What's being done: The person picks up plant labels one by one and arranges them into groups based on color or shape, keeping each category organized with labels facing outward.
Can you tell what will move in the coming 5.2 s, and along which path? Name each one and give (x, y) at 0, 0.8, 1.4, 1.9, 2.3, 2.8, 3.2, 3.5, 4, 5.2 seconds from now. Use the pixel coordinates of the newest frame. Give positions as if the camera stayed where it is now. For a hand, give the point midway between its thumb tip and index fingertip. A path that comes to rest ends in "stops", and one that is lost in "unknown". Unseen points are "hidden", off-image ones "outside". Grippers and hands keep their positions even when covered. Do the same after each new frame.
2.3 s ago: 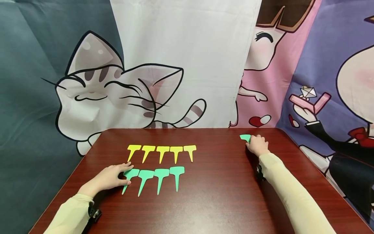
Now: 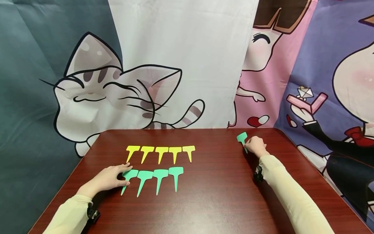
green T-shaped plant label: (242, 138) (237, 139) (232, 141) (226, 144) (221, 149) (215, 156) (211, 159) (207, 162) (200, 165) (193, 169)
right hand: (246, 148) (241, 149) (236, 151) (230, 155) (227, 159) (221, 165) (218, 169) (214, 172) (207, 176) (199, 182)

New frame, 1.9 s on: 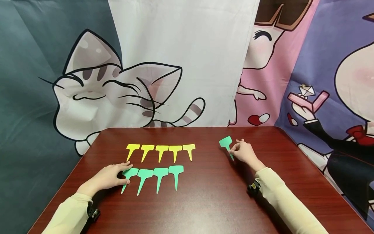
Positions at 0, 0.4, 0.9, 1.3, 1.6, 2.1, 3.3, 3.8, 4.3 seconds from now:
green T-shaped plant label: (226, 143) (222, 148) (216, 154) (211, 158) (208, 161) (200, 164) (193, 168) stops
right hand: (231, 153) (227, 157) (222, 164) (218, 168) (214, 171) (207, 175) (199, 180) (197, 181) (196, 181)

